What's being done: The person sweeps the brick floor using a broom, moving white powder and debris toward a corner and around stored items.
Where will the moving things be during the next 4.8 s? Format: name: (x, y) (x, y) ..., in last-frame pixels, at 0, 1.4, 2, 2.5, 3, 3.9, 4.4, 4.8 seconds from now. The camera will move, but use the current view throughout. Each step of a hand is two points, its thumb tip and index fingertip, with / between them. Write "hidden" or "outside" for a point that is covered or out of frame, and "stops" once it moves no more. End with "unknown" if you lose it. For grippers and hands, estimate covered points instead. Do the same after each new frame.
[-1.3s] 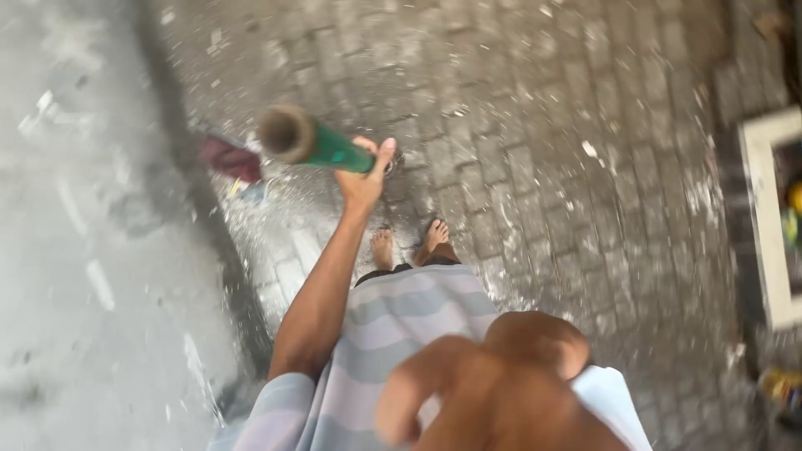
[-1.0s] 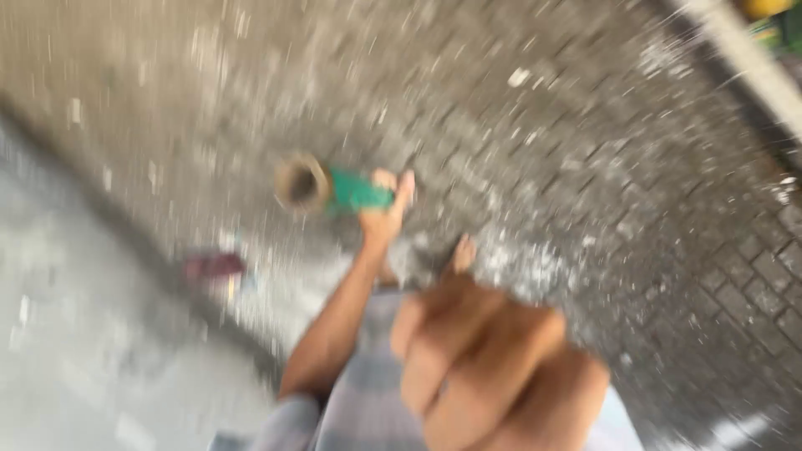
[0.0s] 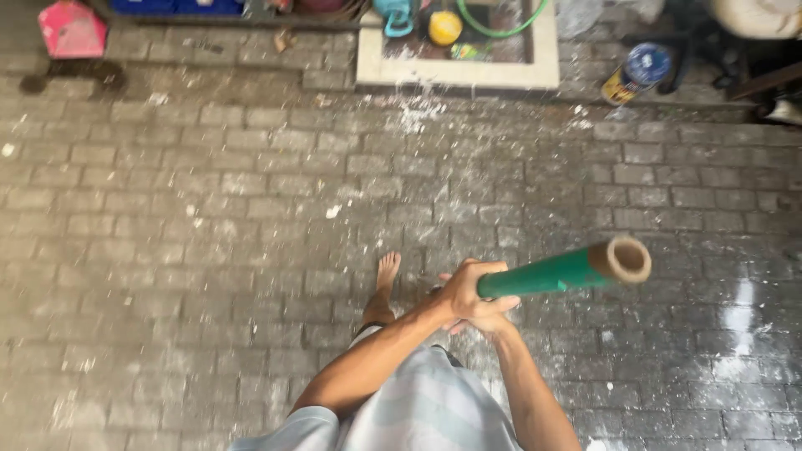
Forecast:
green-handled stick broom: (499, 284) outside outside outside (760, 54) outside outside (781, 141)
paint can with blue lid: (637, 73) (637, 73) (637, 73) (637, 73) (637, 73) (637, 73) (637, 73) (604, 107)
left hand: (511, 305)/(497, 292) (683, 6)/outside (633, 53)/(638, 52) (624, 26)/(630, 19) (703, 109)/(713, 109) (767, 120)/(783, 116) (611, 88)/(605, 90) (587, 114)/(573, 117)
right hand: (456, 302)/(449, 294) outside outside outside outside outside outside outside

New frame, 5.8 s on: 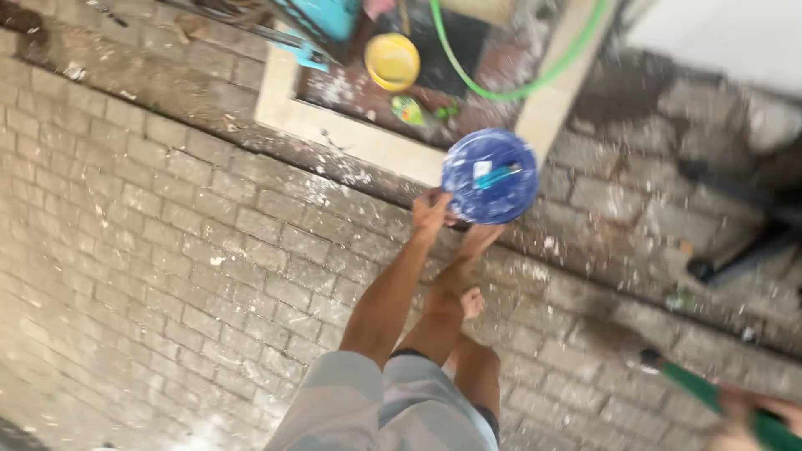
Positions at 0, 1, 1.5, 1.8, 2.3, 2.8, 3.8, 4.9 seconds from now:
green-handled stick broom: (628, 405) (446, 257) (501, 235) (617, 262) outside outside (787, 151) (606, 326)
paint can with blue lid: (489, 177) (254, 93) (240, 77) (240, 77) hidden hidden hidden hidden
left hand: (450, 190)/(445, 187) (253, 118)/(260, 123) (433, 248)/(449, 205) (573, 345)/(640, 308) (767, 141)/outside (678, 213)/(693, 224) (664, 148)/(690, 155) (537, 294)/(545, 312)

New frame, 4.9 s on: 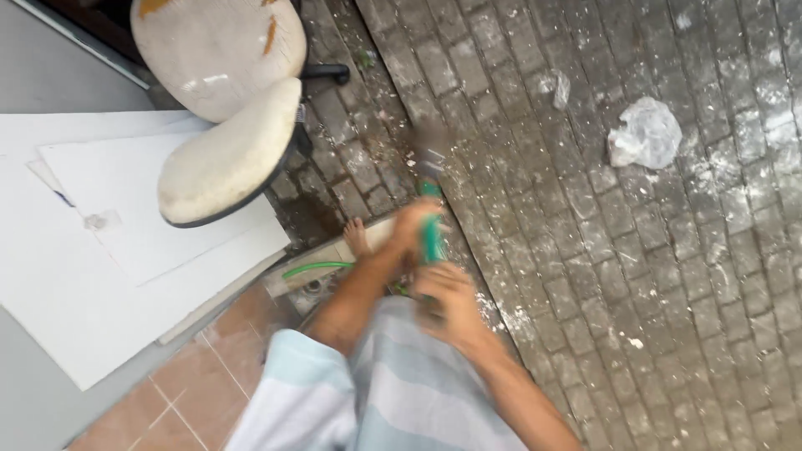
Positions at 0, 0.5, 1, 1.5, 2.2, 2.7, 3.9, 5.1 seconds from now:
green-handled stick broom: (430, 225) (524, 234) (346, 72) (358, 164) (423, 114) (363, 77) (323, 49) (251, 134)
worn cream office chair: (226, 100) (226, 100) (232, 76) (215, 89) (189, 49) (207, 47) (190, 60) (205, 60)
large white board: (81, 251) (81, 251) (81, 251) (81, 251) (81, 251) (81, 251) (81, 251) (21, 164)
left hand: (447, 226)/(452, 212) (237, 215)/(250, 206) (227, 181)/(222, 186) (138, 208)/(124, 220) (57, 94)/(47, 109) (39, 63)/(10, 84) (83, 130)/(73, 142) outside
right hand: (424, 307)/(421, 296) (449, 204)/(461, 196) (311, 89)/(332, 71) (329, 175)/(338, 161) (404, 83)/(403, 72) (337, 63)/(352, 54) (295, 22)/(302, 17) (233, 135)/(234, 127)

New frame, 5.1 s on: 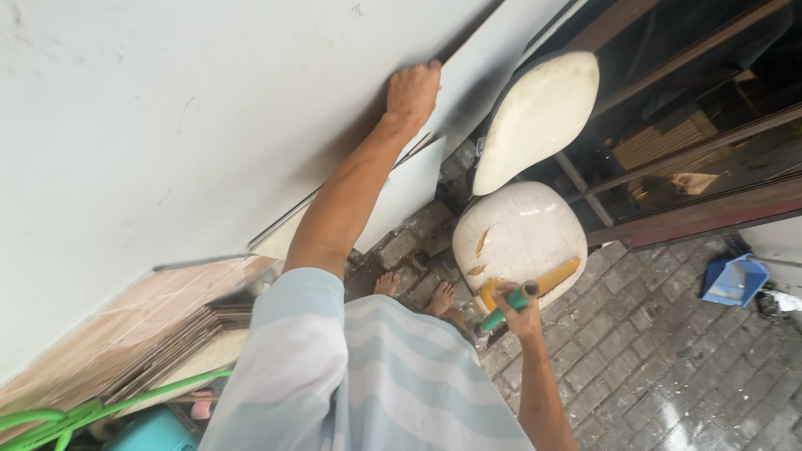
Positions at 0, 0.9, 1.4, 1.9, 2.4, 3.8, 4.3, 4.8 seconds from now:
green-handled stick broom: (500, 313) (501, 310) (478, 320) (488, 319) (500, 334) outside outside outside
large white board: (432, 119) (351, 159) (360, 161) stops
small white board: (403, 194) (403, 194) (402, 187) (372, 215) (368, 208) (356, 212) stops
left hand: (434, 82)/(430, 81) (303, 184)/(311, 161) (400, 181)/(387, 142) (363, 204)/(355, 200) (337, 217)/(352, 197) outside outside outside
right hand: (494, 295)/(498, 291) (496, 294)/(501, 288) (463, 312)/(466, 305) (468, 314)/(472, 306) (481, 321)/(484, 321) outside outside outside

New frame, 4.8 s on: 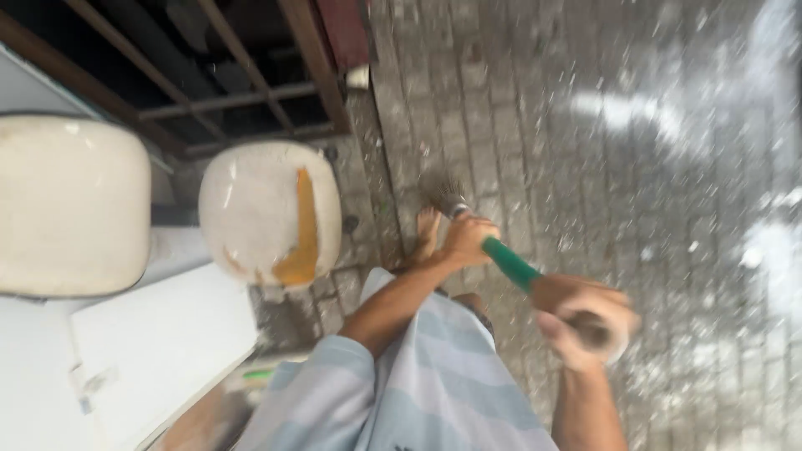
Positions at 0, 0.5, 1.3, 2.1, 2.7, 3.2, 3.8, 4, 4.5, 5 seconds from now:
green-handled stick broom: (499, 253) (425, 159) (462, 179) (527, 269) (615, 204) (736, 259) (757, 233) outside (772, 314) outside
left hand: (495, 251)/(494, 243) (432, 175)/(423, 169) (461, 185)/(445, 188) (510, 253)/(486, 250) (584, 178)/(561, 183) (701, 248)/(678, 251) (724, 221)/(694, 220) (785, 313)/(762, 313) (713, 280)/(702, 281) outside/(777, 353)
right hand: (543, 313)/(562, 322) (450, 144)/(459, 136) (510, 106)/(515, 90) (604, 256)/(598, 253) outside/(771, 122) outside outside outside outside outside

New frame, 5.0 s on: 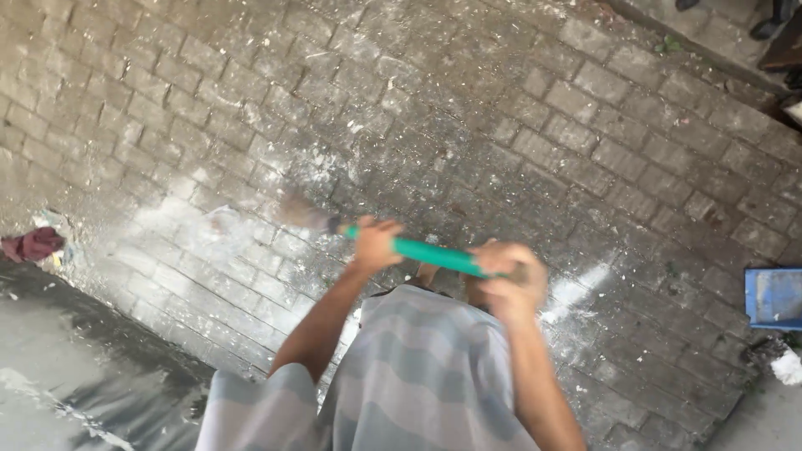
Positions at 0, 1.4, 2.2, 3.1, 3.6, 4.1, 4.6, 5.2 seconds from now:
green-handled stick broom: (403, 247) (321, 216) (362, 142) (313, 63) (222, 40) (248, 54) outside (130, 32)
left hand: (400, 257)/(402, 229) (343, 231)/(341, 217) (381, 168)/(379, 144) (346, 81)/(344, 74) (274, 84)/(272, 60) (289, 92)/(291, 84) outside (206, 74)/(196, 54)
right hand: (484, 284)/(499, 270) (350, 228)/(355, 216) (400, 124)/(405, 118) (319, 41)/(328, 32) outside (229, 0)/outside outside outside

